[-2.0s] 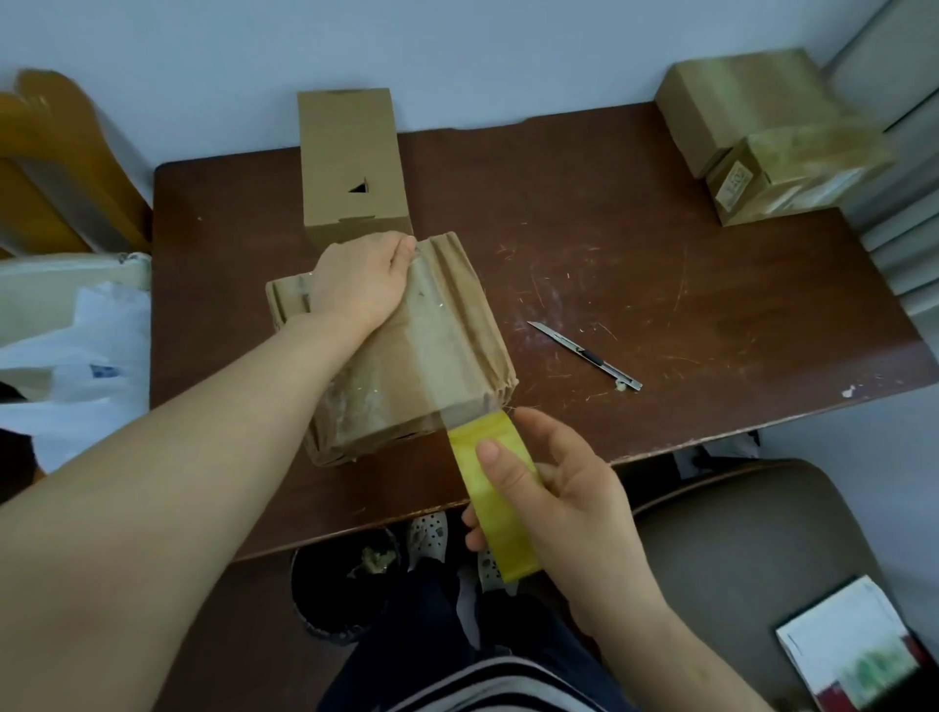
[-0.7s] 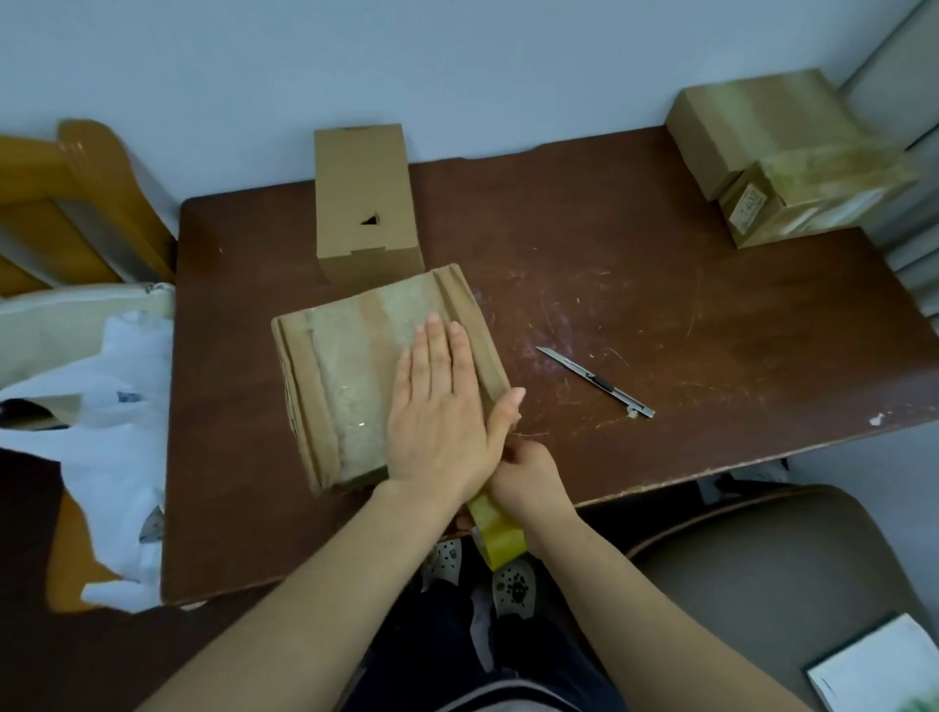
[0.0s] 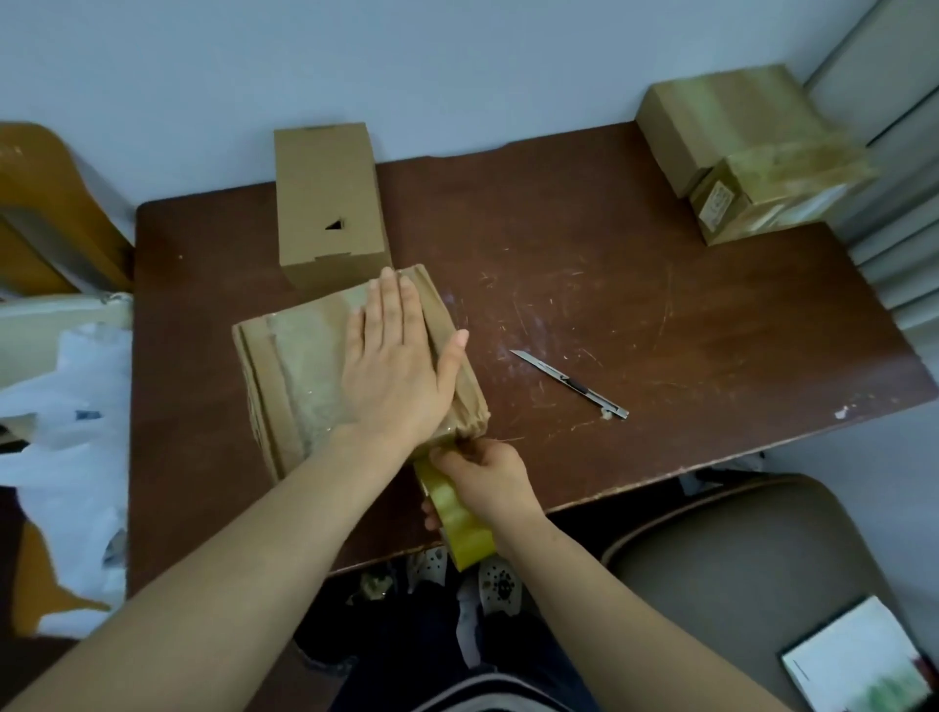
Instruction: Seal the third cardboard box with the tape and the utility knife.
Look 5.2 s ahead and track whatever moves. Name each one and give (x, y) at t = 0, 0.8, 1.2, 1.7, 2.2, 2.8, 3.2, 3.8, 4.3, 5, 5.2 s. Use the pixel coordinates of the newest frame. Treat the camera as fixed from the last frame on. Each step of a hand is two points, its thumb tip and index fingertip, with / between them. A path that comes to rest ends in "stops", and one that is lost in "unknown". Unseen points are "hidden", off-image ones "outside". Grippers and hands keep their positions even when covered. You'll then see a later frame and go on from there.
worn taped cardboard box: (359, 374) (352, 405) (340, 422) (310, 386) (328, 378) (327, 371) (316, 372) (324, 365) (305, 478) (301, 437) (302, 421)
yellow packing tape roll: (456, 511) (478, 519) (423, 394) (335, 314) (508, 468) (459, 444) (459, 453) (449, 447) (432, 453) (298, 361) (448, 458)
left hand: (459, 329)/(399, 276) (326, 499)/(293, 417) (285, 388)/(277, 390) (405, 414)/(280, 268) (393, 412)/(305, 271) (400, 269)/(314, 224) (439, 321)/(381, 258) (324, 495)/(187, 321) (192, 526)/(241, 415) (352, 464)/(245, 314) (349, 464)/(240, 315)
right hand: (430, 456)/(436, 459) (421, 444)/(449, 403) (347, 396)/(362, 369) (278, 261)/(317, 315) (456, 420)/(482, 464) (411, 398)/(434, 422) (420, 406)/(426, 433) (394, 406)/(463, 313) (329, 464)/(359, 343) (228, 331)/(277, 374) (382, 414)/(416, 457)

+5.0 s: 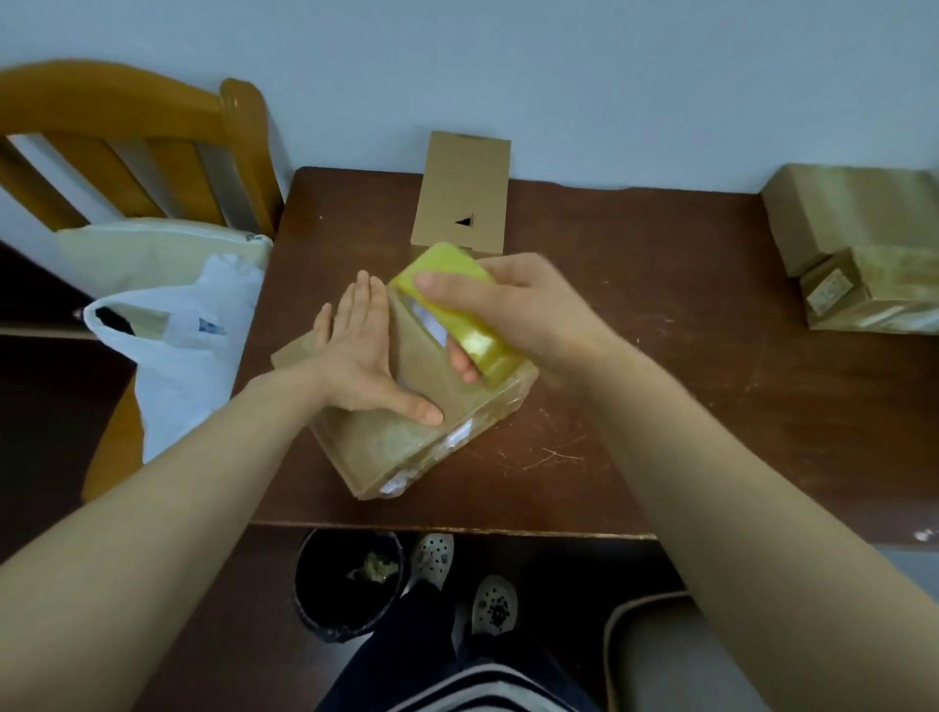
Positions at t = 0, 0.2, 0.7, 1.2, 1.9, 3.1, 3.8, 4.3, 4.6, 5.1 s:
worn taped cardboard box: (405, 389) (409, 376) (422, 378) (402, 355) (404, 358) (479, 501) (456, 396) (467, 392) stops
yellow packing tape roll: (459, 314) (557, 434) (521, 473) (509, 462) (506, 456) (512, 427) (503, 325) (626, 576) (587, 567) (556, 511)
left hand: (449, 423)/(385, 274) (445, 423)/(380, 274) (474, 367)/(386, 269) (519, 322)/(468, 269) (481, 299)/(440, 255) (508, 543)/(424, 357) (516, 457)/(463, 295) (511, 454)/(448, 300) (509, 459)/(494, 313) (582, 334)/(522, 267)
right hand: (416, 274)/(440, 320) (512, 379)/(525, 426) (493, 419)/(502, 448) (479, 409)/(484, 434) (482, 409)/(484, 434) (418, 393)/(425, 330) (473, 303)/(486, 364) (610, 508)/(602, 574) (559, 498)/(561, 550) (531, 447)/(535, 476)

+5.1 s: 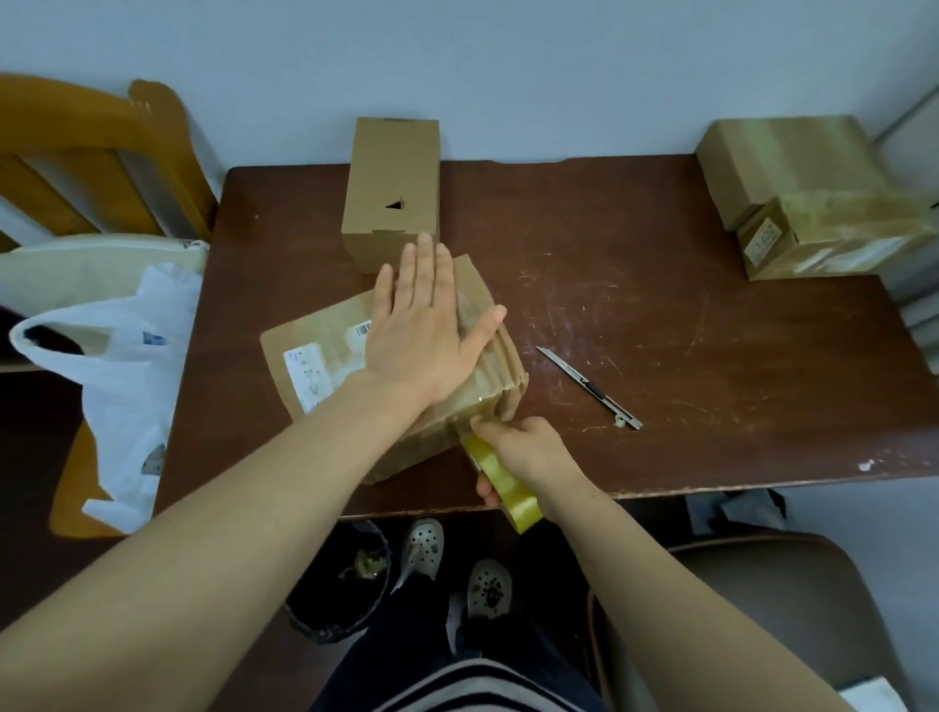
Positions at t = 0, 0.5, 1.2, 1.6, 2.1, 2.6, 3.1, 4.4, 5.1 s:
worn taped cardboard box: (393, 370) (413, 356) (367, 367) (361, 357) (377, 348) (376, 351) (367, 353) (379, 361) (379, 361)
yellow packing tape roll: (502, 480) (498, 459) (417, 340) (439, 360) (494, 489) (475, 461) (472, 473) (447, 476) (466, 476)
slim metal utility knife: (590, 388) (590, 388) (590, 388) (590, 388) (590, 388) (590, 388) (590, 388) (579, 382) (418, 336)
left hand: (499, 300)/(439, 240) (390, 468)/(351, 307) (420, 462)/(354, 314) (426, 414)/(351, 319) (427, 417)/(355, 317) (451, 275)/(395, 228) (474, 338)/(415, 280) (446, 412)/(439, 426) (451, 408)/(443, 414)
right hand: (472, 421)/(481, 448) (469, 407)/(519, 359) (357, 282)/(372, 303) (416, 326)/(430, 368) (464, 433)/(475, 479) (448, 411)/(455, 445) (443, 413)/(446, 447) (586, 393)/(592, 376) (403, 416)/(407, 347)

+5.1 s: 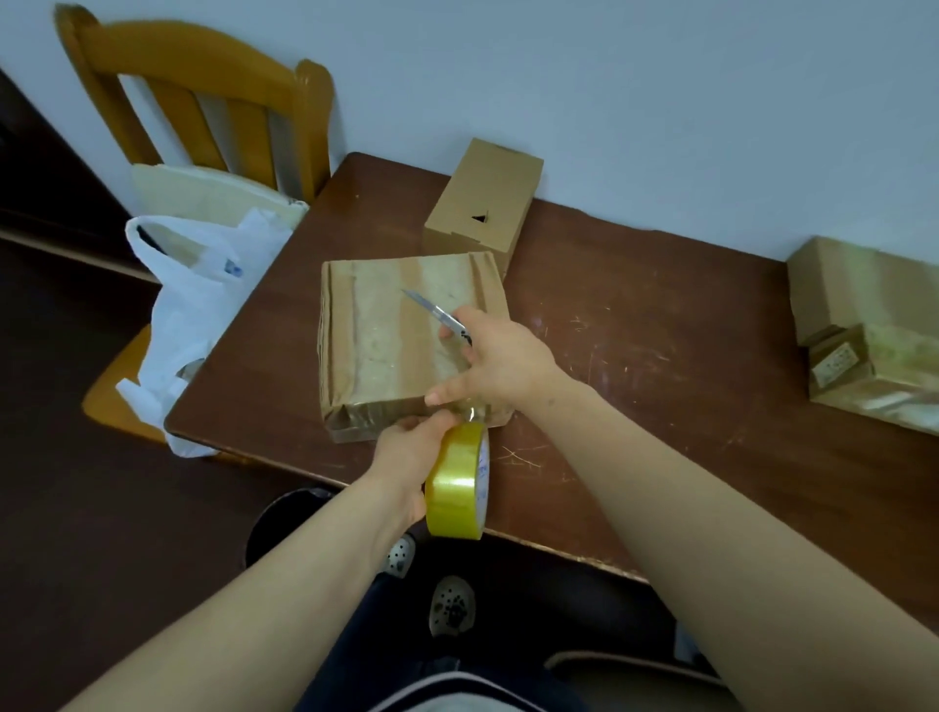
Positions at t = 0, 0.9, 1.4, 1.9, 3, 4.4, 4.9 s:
yellow packing tape roll: (458, 482) (470, 493) (467, 496) (448, 497) (436, 543) (330, 360) (311, 390)
slim metal utility knife: (458, 327) (533, 397) (560, 404) (597, 453) (610, 437) stops
left hand: (466, 411)/(457, 416) (468, 428)/(470, 434) (467, 428)/(467, 433) (457, 430)/(460, 435) (443, 471)/(446, 478) (320, 286)/(311, 287) (374, 230)/(360, 228)
right hand: (419, 398)/(445, 339) (503, 385)/(519, 410) (525, 398)/(500, 391) (562, 442)/(570, 457) (443, 396)/(421, 344) (278, 380)/(293, 374) (291, 348)/(322, 398)

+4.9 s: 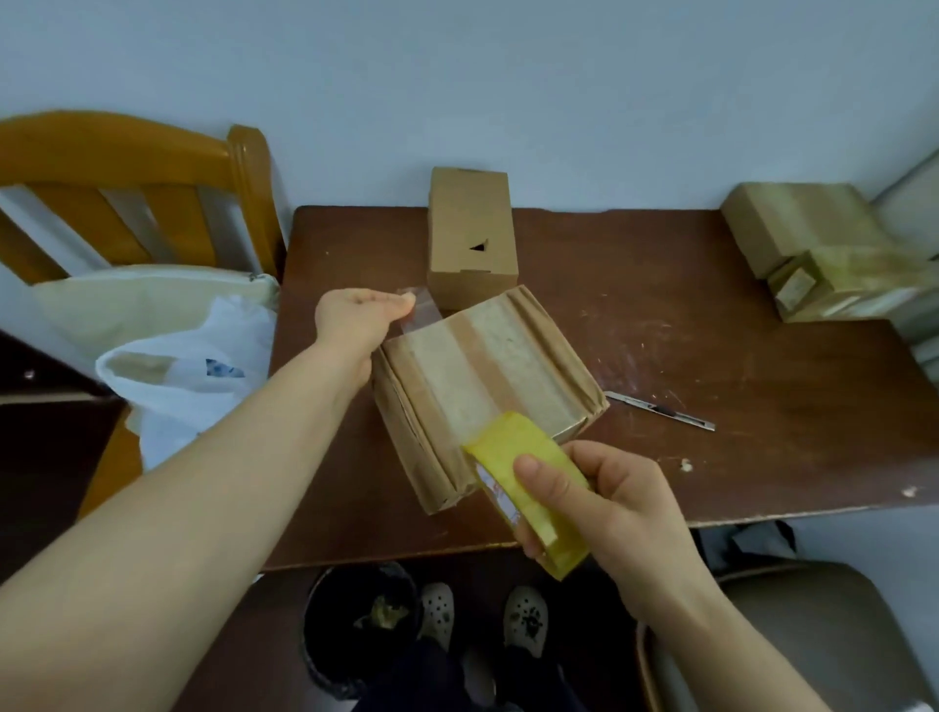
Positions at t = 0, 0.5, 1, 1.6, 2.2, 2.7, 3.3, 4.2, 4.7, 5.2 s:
worn taped cardboard box: (484, 389) (484, 389) (485, 393) (492, 396) (496, 394) (495, 398) (495, 384) (493, 374) (496, 376) (484, 414)
yellow packing tape roll: (528, 493) (519, 485) (510, 483) (515, 487) (543, 530) (526, 561) (511, 546) (507, 517) (510, 512) (498, 448)
left hand: (417, 295)/(406, 298) (404, 310)/(402, 314) (404, 319)/(382, 335) (426, 319)/(414, 300) (483, 506)/(424, 367) (472, 513)/(432, 374) (529, 405)/(469, 346) (514, 364)/(472, 306) (472, 374)/(408, 289) (380, 365)/(383, 365)
right hand: (507, 463)/(522, 494) (505, 451)/(513, 483) (492, 450)/(503, 479) (489, 431)/(497, 472) (514, 488)/(521, 523) (501, 517)/(502, 551) (481, 499)/(485, 523) (482, 482)/(489, 507) (487, 482)/(489, 508) (475, 430)/(487, 456)

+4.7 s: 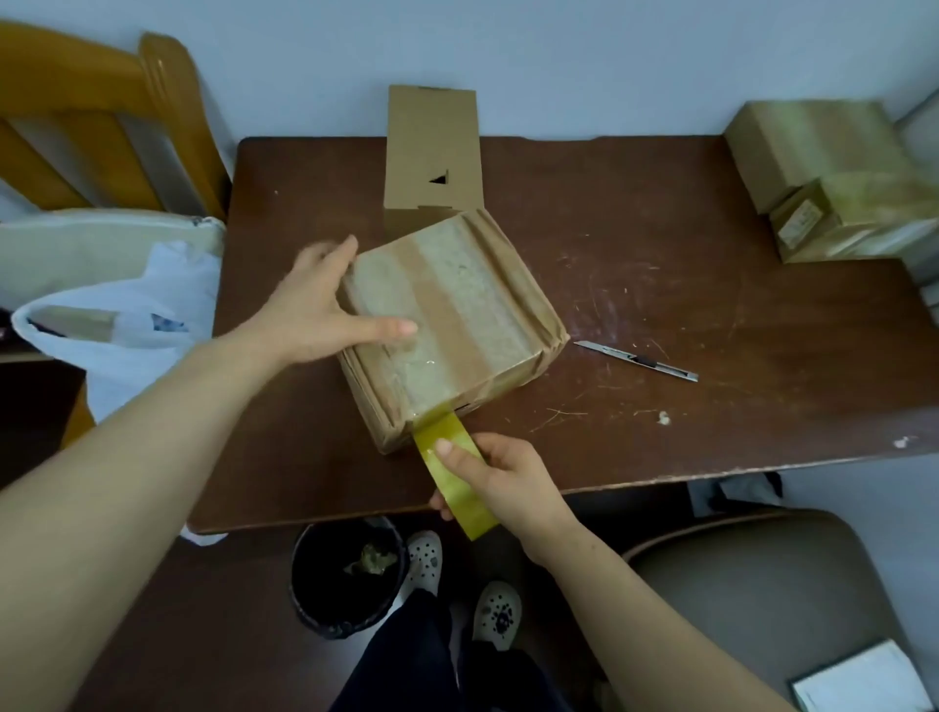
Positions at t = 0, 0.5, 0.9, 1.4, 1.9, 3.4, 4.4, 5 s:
worn taped cardboard box: (448, 326) (421, 368) (377, 337) (384, 320) (401, 327) (389, 329) (430, 315) (452, 325)
yellow packing tape roll: (459, 474) (402, 411) (289, 292) (387, 416) (426, 465) (308, 294) (438, 424) (483, 506)
left hand: (416, 324)/(349, 228) (316, 315)/(325, 315) (388, 442)/(251, 290) (363, 410)/(255, 270) (379, 410)/(272, 276) (317, 361)/(227, 298) (422, 433)/(349, 309) (434, 447)/(353, 303)
right hand: (434, 443)/(437, 470) (374, 391)/(390, 421) (206, 192)/(258, 298) (330, 364)/(344, 401) (394, 420)/(399, 455) (259, 239)/(289, 292) (418, 367)/(414, 420) (463, 448)/(458, 492)

